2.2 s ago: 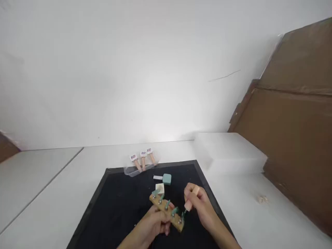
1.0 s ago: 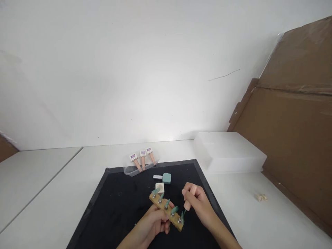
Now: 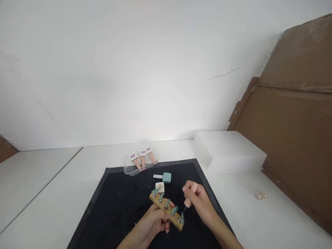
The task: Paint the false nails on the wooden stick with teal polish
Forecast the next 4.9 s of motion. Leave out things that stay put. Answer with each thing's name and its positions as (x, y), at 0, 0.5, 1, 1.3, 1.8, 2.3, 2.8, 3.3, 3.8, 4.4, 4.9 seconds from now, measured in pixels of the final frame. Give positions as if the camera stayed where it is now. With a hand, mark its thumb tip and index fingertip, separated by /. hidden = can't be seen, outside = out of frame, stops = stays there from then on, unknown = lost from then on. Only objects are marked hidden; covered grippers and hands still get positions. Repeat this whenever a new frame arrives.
wooden stick with teal false nails: (167, 211) (167, 211) (168, 218) stops
nail polish brush with pink handle: (190, 196) (190, 194) (190, 193) (187, 195) (181, 199) (181, 199) (183, 197) (184, 195) (185, 193) (181, 199) (182, 195)
left hand: (168, 218)/(172, 207) (168, 217)/(172, 207) (170, 224)/(175, 216) (169, 229)/(176, 217) (170, 230)/(177, 219) (170, 229)/(176, 218) (169, 231)/(177, 220) (170, 230)/(177, 219) (170, 231)/(176, 220) (170, 230)/(177, 219) (170, 228)/(176, 220)
right hand: (182, 185)/(189, 200) (183, 183)/(190, 196) (183, 182)/(189, 195) (182, 188)/(183, 195) (176, 199)/(178, 198) (176, 199)/(179, 198) (177, 195)/(179, 196) (179, 194)/(181, 195) (182, 188)/(184, 194) (176, 199)/(178, 200) (178, 192)/(179, 194)

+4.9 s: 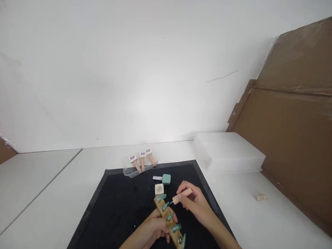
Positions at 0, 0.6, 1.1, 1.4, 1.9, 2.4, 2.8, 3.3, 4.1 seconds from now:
left hand: (169, 230)/(176, 222) (170, 236)/(177, 225) (172, 242)/(179, 228) (172, 242)/(179, 228) (171, 243)/(178, 228) (171, 244)/(178, 227) (170, 242)/(178, 227) (170, 241)/(178, 227) (170, 237)/(177, 224)
right hand: (177, 194)/(179, 196) (181, 186)/(182, 193) (178, 190)/(180, 198) (177, 190)/(180, 198) (178, 186)/(183, 197) (181, 183)/(185, 194) (178, 187)/(182, 196) (180, 188)/(184, 195) (182, 185)/(184, 192)

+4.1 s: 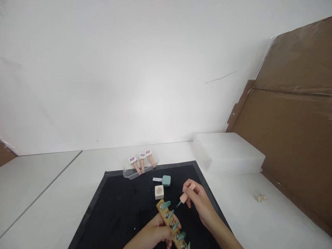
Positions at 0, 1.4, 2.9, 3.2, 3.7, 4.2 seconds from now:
wooden stick with teal false nails: (171, 225) (171, 226) (171, 226) (169, 223) (168, 218) (168, 216)
nail polish brush with pink handle: (187, 194) (184, 196) (185, 195) (187, 193) (185, 199) (184, 200)
left hand: (171, 239)/(178, 225) (170, 241)/(179, 228) (171, 242)/(179, 228) (169, 235)/(176, 225) (168, 224)/(173, 215) (168, 223)/(173, 214)
right hand: (182, 186)/(185, 193) (181, 189)/(182, 196) (181, 187)/(182, 194) (183, 185)/(185, 192) (179, 189)/(183, 198) (177, 192)/(181, 200)

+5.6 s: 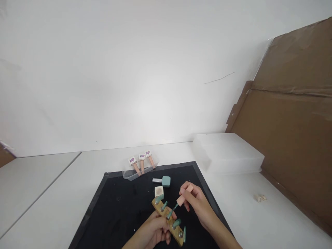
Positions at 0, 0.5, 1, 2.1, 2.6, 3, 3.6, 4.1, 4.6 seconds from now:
nail polish brush with pink handle: (184, 196) (185, 194) (188, 204) (186, 204) (186, 206) (188, 207) (186, 209) stops
left hand: (168, 228)/(174, 217) (168, 227)/(174, 216) (166, 221)/(171, 212) stops
right hand: (179, 188)/(181, 194) (180, 186)/(182, 194) (181, 195)/(185, 204) (180, 196)/(184, 203) (179, 198)/(184, 207) (181, 199)/(186, 209) (180, 203)/(185, 209) (179, 207)/(183, 212) (179, 205)/(185, 212)

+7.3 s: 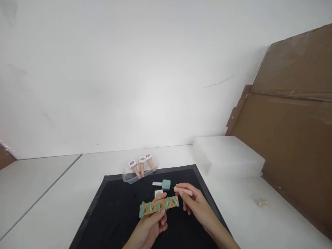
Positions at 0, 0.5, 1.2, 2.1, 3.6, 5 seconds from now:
nail polish brush with pink handle: (183, 191) (183, 193) (183, 191) (188, 200) stops
left hand: (165, 207)/(165, 191) (165, 208)/(165, 191) (167, 211)/(170, 198) stops
right hand: (180, 189)/(175, 187) (177, 195)/(174, 191) (178, 192)/(175, 188) (185, 192)/(182, 202) stops

